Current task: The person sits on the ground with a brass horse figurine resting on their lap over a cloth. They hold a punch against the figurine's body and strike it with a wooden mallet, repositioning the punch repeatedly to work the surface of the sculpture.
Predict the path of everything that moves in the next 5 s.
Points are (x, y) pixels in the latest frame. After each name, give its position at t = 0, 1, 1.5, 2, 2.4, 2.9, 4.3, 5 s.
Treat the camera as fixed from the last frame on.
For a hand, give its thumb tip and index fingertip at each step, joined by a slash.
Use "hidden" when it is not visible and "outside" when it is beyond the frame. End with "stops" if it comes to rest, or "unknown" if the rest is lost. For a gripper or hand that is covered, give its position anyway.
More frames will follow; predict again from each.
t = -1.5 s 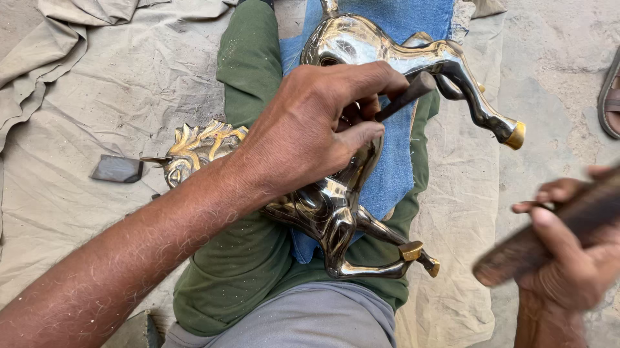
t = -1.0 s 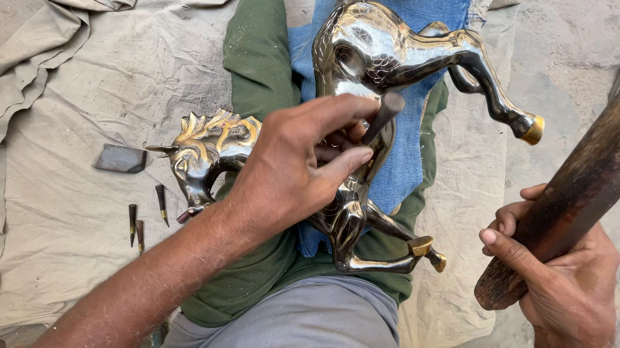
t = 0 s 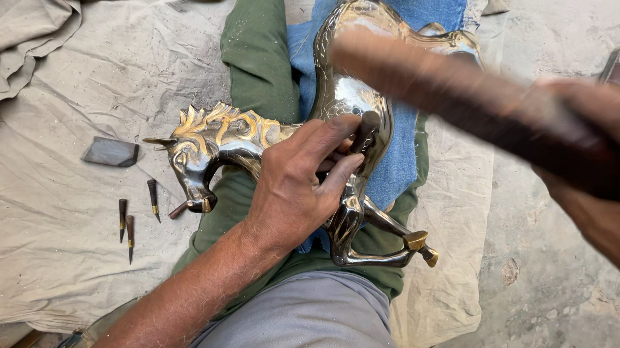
brass horse figurine: (349, 116) (349, 116) (349, 116) (349, 116) (349, 116) (349, 116) (343, 127) (348, 133)
metal punch with brass collar: (364, 135) (361, 135) (331, 140) (348, 145) (362, 134) (366, 122) (423, 166) (219, 107)
wooden mallet stick: (484, 106) (553, 103) (487, 139) (472, 150) (557, 109) (522, 123) (443, 253) (463, 235)
left hand: (361, 161)/(361, 122) (361, 157)/(355, 122) (355, 153)/(337, 130) (361, 155)/(351, 134) (361, 156)/(362, 118) (370, 144)/(375, 106) (389, 157)/(423, 157) (237, 134)/(231, 98)
right hand: (523, 159)/(531, 128) (531, 183)/(546, 172) (541, 192)/(553, 137) (547, 198)/(558, 125) (530, 194)/(551, 152) (524, 196)/(570, 135) (402, 277)/(422, 262) (397, 247)/(420, 228)

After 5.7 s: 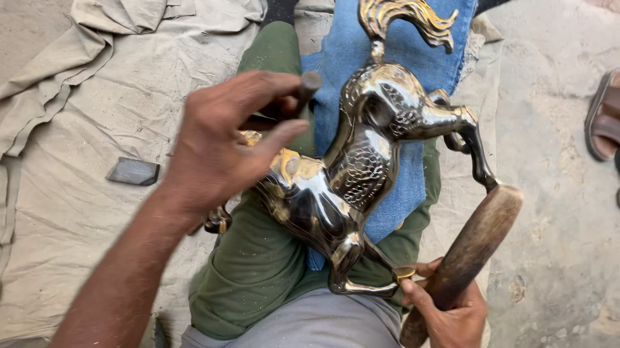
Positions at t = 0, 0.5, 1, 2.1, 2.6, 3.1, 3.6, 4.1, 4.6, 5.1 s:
brass horse figurine: (360, 169) (372, 189) (391, 222) (384, 219) stops
metal punch with brass collar: (303, 97) (181, 129) (389, 200) (396, 157) (392, 161) (436, 180) (442, 219) (376, 152) (379, 156) (376, 161)
wooden mallet stick: (465, 261) (441, 260) (462, 280) (550, 101) (548, 74) outside (558, 243) (613, 103) (558, 38) (523, 44)
left hand: (300, 130)/(303, 90) (206, 158)/(197, 127) (368, 223)/(389, 193) (395, 188)/(397, 136) (391, 196)/(387, 157) (398, 183)/(443, 166) (431, 215)/(454, 219) (384, 180)/(368, 155) (385, 187)/(373, 144) (386, 192)/(369, 158)
right hand: (409, 283)/(429, 268) (400, 276)/(416, 264) (435, 310)/(448, 294) (578, 163)/(587, 153) (578, 154)/(585, 140) (599, 245)/outside (547, 264)/(565, 248) (580, 196)/(592, 194) (562, 140)/(567, 130) (551, 134)/(553, 121)

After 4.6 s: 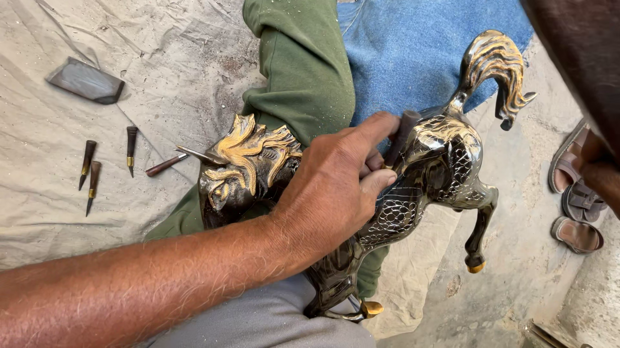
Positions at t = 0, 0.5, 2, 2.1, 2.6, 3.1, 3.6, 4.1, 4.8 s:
metal punch with brass collar: (399, 140) (395, 145) (397, 143) (400, 143) (384, 146) (401, 152) (428, 184) (400, 147) (402, 157)
wooden mallet stick: (584, 68) (553, 63) (592, 134) (589, 108) (501, 118) (565, 91) (543, 216) (586, 189) (506, 132)
left hand: (394, 176)/(397, 126) (394, 181)/(388, 140) (391, 178)/(393, 137) (392, 180)/(398, 131) (387, 178)/(374, 141) (390, 185)/(399, 142) (400, 202)/(434, 173) (384, 180)/(396, 141) (387, 188)/(404, 146)
right hand: (547, 168)/(555, 160) (542, 160)/(549, 149) (548, 217)/(556, 213) (559, 196)/(563, 198) (543, 147)/(551, 144) (553, 185)/(562, 182) (526, 258)/(546, 256) (524, 241)/(540, 246) (538, 171)/(543, 170)

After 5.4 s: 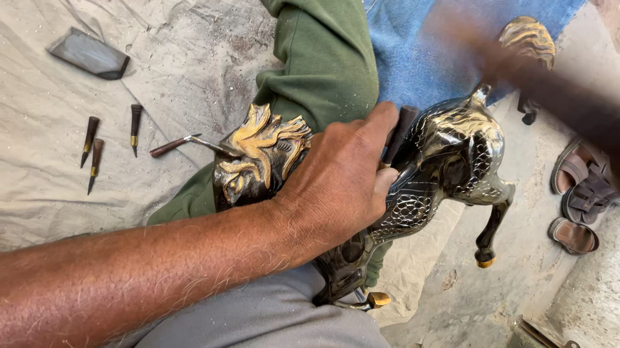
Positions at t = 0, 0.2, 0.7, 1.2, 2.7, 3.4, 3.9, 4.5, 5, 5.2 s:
brass horse figurine: (402, 205) (402, 205) (402, 205) (402, 205) (402, 205) (392, 213) (381, 218) stops
metal punch with brass collar: (398, 137) (400, 138) (430, 169) (443, 228) (414, 151) (487, 169) (464, 139) (469, 150) (488, 182) (487, 202)
wooden mallet stick: (542, 87) (558, 128) (598, 238) (562, 280) (591, 222) (537, 234) (536, 276) (561, 171) (509, 271) (514, 255)
left hand: (394, 174)/(391, 125) (395, 175)/(393, 127) (404, 193)/(441, 156) (428, 221)/(446, 226) (394, 178)/(411, 144) (457, 186)/(506, 154) (434, 166)/(466, 126) (432, 176)/(474, 137) (437, 172)/(475, 168) (446, 189)/(463, 189)
right hand: (545, 164)/(554, 154) (553, 177)/(564, 167) (539, 254)/(555, 251) (515, 270)/(533, 271) (539, 189)/(557, 181) (464, 270)/(484, 241) (485, 271)/(513, 255) (505, 206)/(523, 207) (463, 254)/(476, 260) (440, 277)/(465, 268)

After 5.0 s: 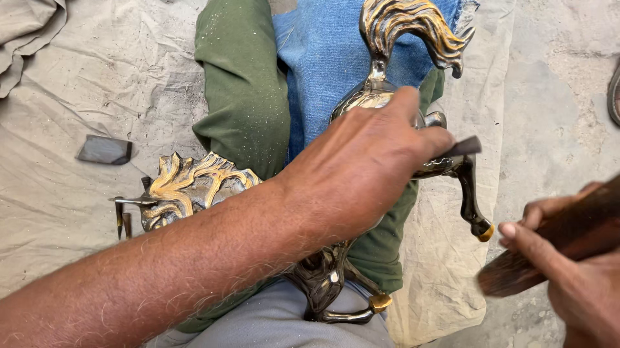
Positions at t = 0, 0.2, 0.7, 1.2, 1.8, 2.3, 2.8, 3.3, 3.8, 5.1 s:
metal punch with brass collar: (455, 149) (463, 170) (455, 184) (422, 140) (424, 126) (393, 118) (399, 120) (460, 154) (459, 196) (412, 120)
wooden mallet stick: (562, 237) (552, 217) (516, 256) (552, 304) (506, 118) (482, 88) (584, 184) (596, 219) (527, 227) (599, 66)
left hand: (399, 156)/(440, 139) (415, 170)/(435, 164) (431, 175)/(481, 184) (399, 172)/(420, 118) (392, 162)/(422, 113) (381, 155)/(389, 100) (391, 156)/(402, 95) (420, 149)/(452, 142) (452, 186)/(450, 194) (390, 155)/(409, 106)
right hand: (499, 231)/(518, 234) (473, 263)/(500, 246) (441, 274)/(459, 273) (537, 302)/(597, 234) (516, 186)/(529, 166) (524, 142)/(551, 138) (537, 169)/(569, 163) (500, 248)/(523, 232) (455, 258)/(471, 257) (549, 167)/(566, 137)

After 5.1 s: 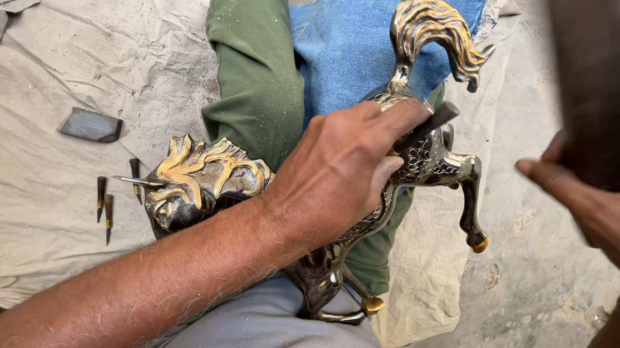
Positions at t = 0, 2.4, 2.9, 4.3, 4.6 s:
metal punch with brass collar: (424, 128) (310, 123) (382, 135) (436, 194) (424, 147)
wooden mallet stick: (588, 97) hidden (546, 179) (541, 255) (569, 294)
left hand: (397, 159)/(423, 113) (315, 159)/(313, 123) (368, 172)/(383, 118) (405, 183)/(454, 188) (390, 168)/(427, 130)

